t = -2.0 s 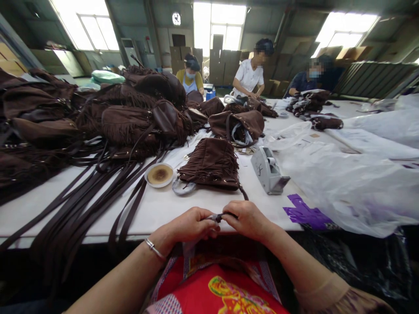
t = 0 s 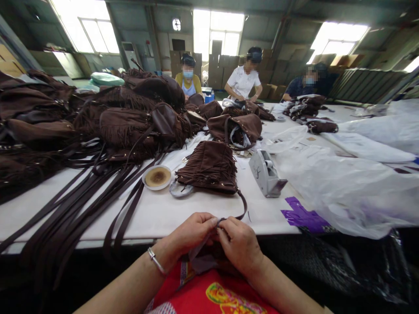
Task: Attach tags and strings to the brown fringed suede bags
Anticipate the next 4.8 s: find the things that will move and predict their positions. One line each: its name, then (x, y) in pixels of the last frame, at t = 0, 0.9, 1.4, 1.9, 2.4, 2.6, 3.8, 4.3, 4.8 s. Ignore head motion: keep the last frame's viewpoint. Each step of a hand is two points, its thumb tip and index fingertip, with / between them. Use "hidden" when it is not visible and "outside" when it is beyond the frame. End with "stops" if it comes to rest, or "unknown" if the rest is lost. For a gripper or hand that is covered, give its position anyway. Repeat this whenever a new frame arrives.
translucent white strap sleeve: (203, 242) (215, 220) (213, 217) (215, 216) (222, 206) (227, 211) (235, 208) (234, 200) (242, 204)
left hand: (222, 220)/(219, 231) (221, 227)/(223, 231) (217, 223)/(214, 230) (219, 222)/(219, 229) (226, 209)/(223, 218) (232, 206)/(228, 216) (227, 235)/(229, 228) (225, 220)/(226, 212) (239, 220)/(242, 218)
right hand: (222, 228)/(219, 233) (233, 217)/(232, 218) (226, 215)/(227, 221) (230, 213)/(228, 213) (238, 205)/(234, 205) (232, 214)/(231, 218) (242, 188)/(241, 191) (243, 189)/(242, 190) (243, 190)/(243, 194)

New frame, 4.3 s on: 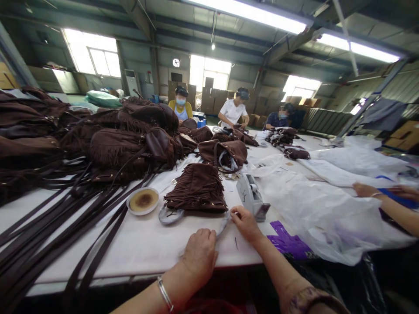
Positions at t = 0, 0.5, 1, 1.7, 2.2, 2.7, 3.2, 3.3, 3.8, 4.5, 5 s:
translucent white strap sleeve: (223, 226) (231, 230) (229, 224) (221, 230) (218, 227) (227, 232) (224, 230) (218, 231) (190, 242) (197, 245) (194, 246)
left hand: (213, 249)/(215, 240) (228, 248)/(231, 246) (227, 247)/(230, 243) (198, 248)/(201, 248) (198, 249)/(201, 251) (218, 256)/(218, 257) (210, 251)/(210, 253) (203, 246)/(204, 249) (175, 248)/(175, 253) (189, 239)/(187, 243) (187, 242)/(185, 249)
right hand: (232, 213)/(231, 215) (232, 215)/(232, 219) (229, 209)/(228, 211) (230, 207)/(227, 208) (231, 210)/(229, 212) (229, 206)/(228, 209) (231, 202)/(231, 207) (223, 213)/(222, 214) (203, 239)/(204, 243) (198, 235)/(190, 232) (196, 238)/(201, 240)

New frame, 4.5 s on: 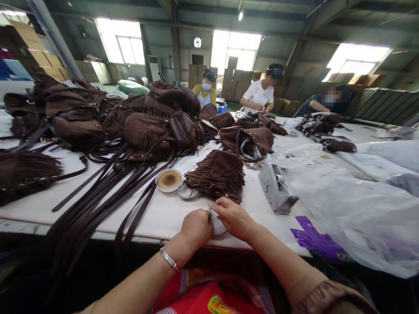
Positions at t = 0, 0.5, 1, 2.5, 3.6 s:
left hand: (210, 218)/(207, 221) (208, 220)/(206, 226) (207, 221)/(208, 224) (216, 229)/(213, 230) (222, 232)/(218, 229)
right hand: (219, 216)/(211, 212) (216, 218)/(220, 221) (224, 221)/(225, 225) (220, 226)/(218, 230) (223, 229)/(221, 227)

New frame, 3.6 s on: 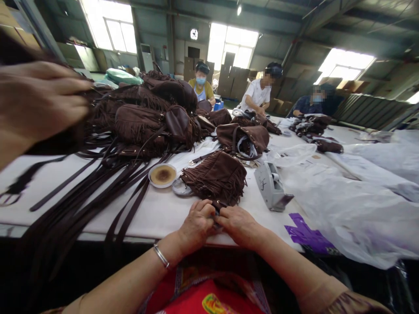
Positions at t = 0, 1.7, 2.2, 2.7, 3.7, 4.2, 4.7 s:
translucent white strap sleeve: (216, 218) (209, 213) stops
brown paper tag strip: hidden hidden hidden hidden (242, 196) (243, 191) (254, 181)
left hand: (219, 230)/(215, 227) (211, 219)/(207, 220) unknown
right hand: (220, 228)/(218, 225) (235, 192)/(229, 190) (245, 173)/(243, 174) (263, 206)/(261, 209) (250, 198)/(250, 204) (252, 196)/(249, 197) (263, 187)/(258, 186)

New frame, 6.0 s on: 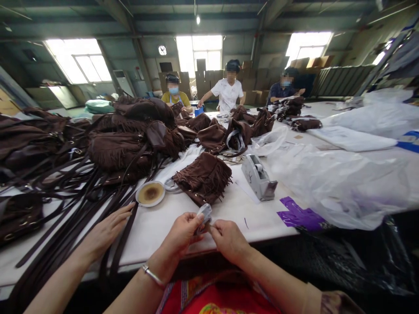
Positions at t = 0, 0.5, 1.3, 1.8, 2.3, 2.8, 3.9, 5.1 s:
brown fringed suede bag: (203, 178) (201, 180) (196, 183) (197, 183) (195, 184) (196, 184) (197, 186) (202, 187)
translucent white strap sleeve: (204, 215) (204, 216) (198, 217) (201, 218) (197, 224) (195, 223) (196, 225) (198, 225)
brown paper tag strip: (207, 228) (209, 231) (204, 245) (206, 230) (195, 217) (194, 216) (196, 224) hidden
left hand: (206, 213)/(201, 219) (207, 216)/(201, 214) (199, 222)/(200, 227) (201, 222)/(199, 229) (198, 227)/(198, 235) (198, 226)/(196, 237) (198, 229)/(196, 240) (203, 226)/(200, 238)
right hand: (212, 228)/(216, 240) (207, 224)/(208, 234) (199, 225)/(197, 224) (203, 229)/(206, 231) (199, 216)/(199, 222) (197, 218)/(199, 219) (199, 220)/(198, 225) (206, 233)/(196, 225)

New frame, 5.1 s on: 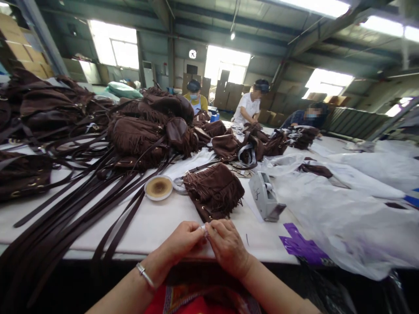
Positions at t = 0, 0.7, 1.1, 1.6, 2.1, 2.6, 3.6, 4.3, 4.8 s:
brown fringed suede bag: (214, 192) (215, 189) (214, 190) (213, 190) (210, 191) (211, 190) (216, 186) (213, 181) (217, 183)
translucent white strap sleeve: (204, 229) (209, 229) (208, 229) (208, 231) (205, 230) (207, 230) (213, 225) (228, 216) (240, 208)
piece of clear tape: hidden hidden (277, 207) (219, 238) (207, 234) (209, 233) (214, 226) hidden hidden
left hand: (210, 230)/(203, 242) (212, 231)/(203, 242) (211, 231)/(204, 242) (207, 236)/(206, 244) (204, 240)/(205, 244) (204, 239)/(206, 241) (212, 226)/(212, 237) (196, 204)/(198, 198) (198, 212)/(198, 213)
right hand: (210, 239)/(202, 228) (280, 197)/(278, 200) (282, 209)/(279, 214) (222, 233)/(224, 245) (206, 234)/(213, 246) (209, 236)/(214, 244) (214, 231)/(217, 236) (233, 207)/(233, 208) (229, 215)/(226, 210)

